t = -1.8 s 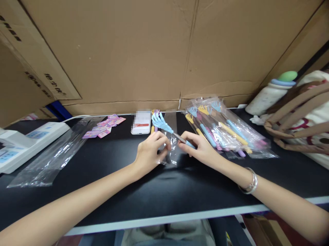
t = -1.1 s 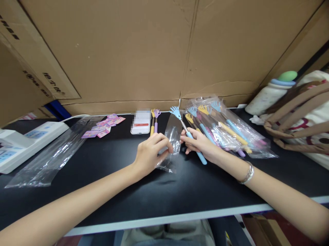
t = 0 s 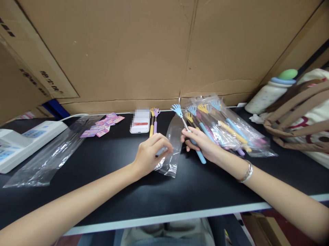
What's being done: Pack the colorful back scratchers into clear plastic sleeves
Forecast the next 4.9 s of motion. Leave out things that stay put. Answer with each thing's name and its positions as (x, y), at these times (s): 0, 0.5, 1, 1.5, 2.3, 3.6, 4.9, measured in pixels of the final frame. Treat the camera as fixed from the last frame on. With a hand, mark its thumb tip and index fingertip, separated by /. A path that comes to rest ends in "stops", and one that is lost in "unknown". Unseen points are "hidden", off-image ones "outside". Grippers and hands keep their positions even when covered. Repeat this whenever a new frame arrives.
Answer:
light blue back scratcher: (189, 133) (190, 135) (191, 134) (200, 128) (203, 126) (198, 128) (194, 139)
clear plastic sleeve: (173, 143) (173, 145) (171, 141) (163, 146) (158, 148) (151, 141) (122, 119)
left hand: (169, 147)/(170, 151) (170, 148)/(170, 153) (166, 143)/(170, 144) (157, 151)/(160, 153) (144, 158)/(146, 158) (140, 145)/(138, 146) (116, 121)/(113, 123)
right hand: (181, 130)/(184, 135) (181, 133)/(187, 136) (183, 128)/(184, 132) (194, 117)/(190, 121) (195, 121)/(197, 123) (193, 119)/(191, 123) (190, 137)/(187, 134)

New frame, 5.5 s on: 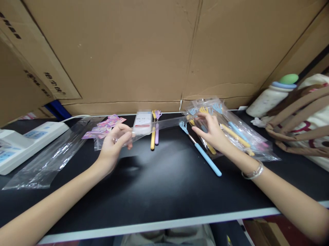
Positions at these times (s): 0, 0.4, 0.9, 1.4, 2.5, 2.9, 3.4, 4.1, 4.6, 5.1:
clear plastic sleeve: (147, 129) (149, 129) (152, 128) (153, 137) (154, 140) (154, 139) (153, 139) (156, 142) (159, 148) (161, 148)
left hand: (132, 132)/(129, 135) (135, 134)/(130, 134) (135, 133)/(129, 135) (141, 140)/(137, 138) (143, 141)/(138, 141) (144, 141)/(138, 143) (143, 142)/(136, 143) (146, 139)/(140, 142) (154, 145)/(146, 146) (153, 146)/(144, 149)
right hand: (193, 128)/(194, 117) (198, 121)/(199, 124) (200, 119)/(199, 122) (185, 138)/(183, 121) (185, 138)/(176, 134) (186, 138)/(183, 140) (187, 137)/(186, 140) (181, 143)/(177, 137) (174, 150)/(168, 145) (174, 148)/(175, 149)

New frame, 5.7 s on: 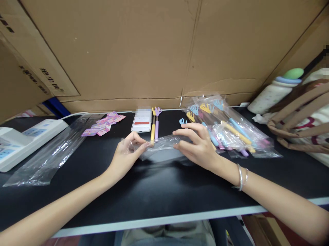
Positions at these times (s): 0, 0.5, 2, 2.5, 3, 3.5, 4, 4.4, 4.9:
left hand: (149, 143)/(141, 146) (148, 144)/(144, 144) (149, 140)/(142, 147) (151, 141)/(143, 149) (150, 141)/(141, 148) (151, 143)/(143, 150) (153, 146)/(144, 153) (152, 146)/(145, 153) (150, 145)/(150, 144)
right hand: (176, 143)/(178, 147) (175, 146)/(177, 149) (179, 139)/(174, 128) (179, 141)/(174, 130) (178, 140)/(174, 129) (182, 137)/(176, 128) (178, 145)/(177, 129) (180, 143)/(177, 130) (184, 141)/(182, 123)

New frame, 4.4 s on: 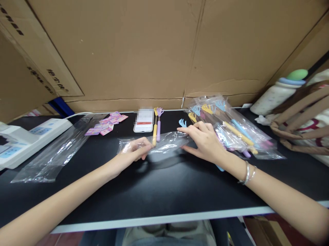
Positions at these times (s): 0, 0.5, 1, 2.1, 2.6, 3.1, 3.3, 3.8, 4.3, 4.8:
light blue back scratcher: (200, 144) (200, 144) (200, 144) (204, 146) (201, 143) (204, 142) (212, 139) (231, 188) (223, 186) (225, 187)
clear plastic sleeve: (162, 143) (160, 142) (143, 127) (173, 138) (172, 139) (174, 138) (174, 138) (174, 134) stops
left hand: (154, 145)/(147, 152) (152, 145)/(152, 144) (136, 128)/(133, 129) (171, 148)/(168, 147) (172, 151)/(169, 147) (174, 144)/(172, 143) (176, 148)/(174, 142) (180, 146)/(175, 142) (177, 145)/(175, 142) (176, 148)/(175, 142)
right hand: (182, 143)/(179, 130) (186, 141)/(184, 124) (202, 136)/(203, 130) (202, 150)/(199, 147) (202, 147)/(198, 148) (203, 142)/(199, 145) (210, 140)/(205, 144) (242, 192)/(236, 201) (230, 192)/(222, 197) (232, 194)/(222, 197)

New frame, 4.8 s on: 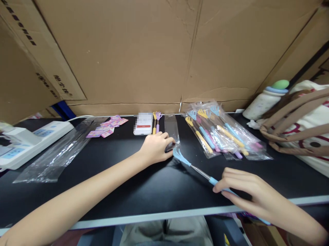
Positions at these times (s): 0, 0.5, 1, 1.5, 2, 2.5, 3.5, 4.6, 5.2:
light blue back scratcher: (217, 183) (219, 186) (213, 185) (213, 186) (217, 186) (210, 177) (190, 162) (180, 144) (174, 133)
left hand: (174, 149)/(173, 144) (175, 150)/(173, 144) (174, 152)/(174, 145) (174, 154)/(185, 154) (174, 157)/(186, 156) (182, 155)/(188, 149) (186, 161)/(191, 153) (183, 158)/(188, 152) (184, 160)/(186, 157)
right hand: (223, 190)/(215, 194) (230, 201)/(219, 198) (219, 193)/(210, 193) (221, 195)/(212, 194) (225, 194)/(217, 193) (217, 185)/(209, 184) (193, 175)/(187, 165) (190, 166)/(190, 156) (183, 150)/(182, 148)

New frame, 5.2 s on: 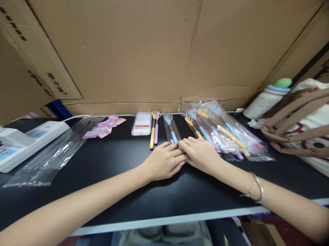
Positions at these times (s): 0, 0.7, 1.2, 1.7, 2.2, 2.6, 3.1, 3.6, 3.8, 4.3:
light blue back scratcher: (173, 134) (173, 133) (173, 133) (173, 134) (174, 134) (175, 133) (184, 124) (172, 145) (171, 149) (169, 152)
clear plastic sleeve: (174, 137) (174, 138) (174, 139) (174, 139) (175, 139) (176, 137) (185, 119) (172, 147) (171, 151) (169, 154)
left hand: (184, 162)/(186, 159) (181, 172)/(186, 157) (176, 155)/(176, 151) (175, 157)/(174, 151) (174, 152)/(173, 152) (175, 147)/(176, 146) (189, 97)/(190, 93) (167, 109)/(168, 102) (167, 116)/(168, 112) (167, 116)/(168, 114)
right hand: (182, 151)/(182, 149) (184, 154)/(183, 150) (182, 152)/(183, 153) (182, 151)/(182, 153) (183, 152)/(181, 154) (186, 145)/(185, 147) (201, 93)/(199, 93) (175, 109)/(173, 105) (173, 115)/(171, 113) (175, 115)/(172, 113)

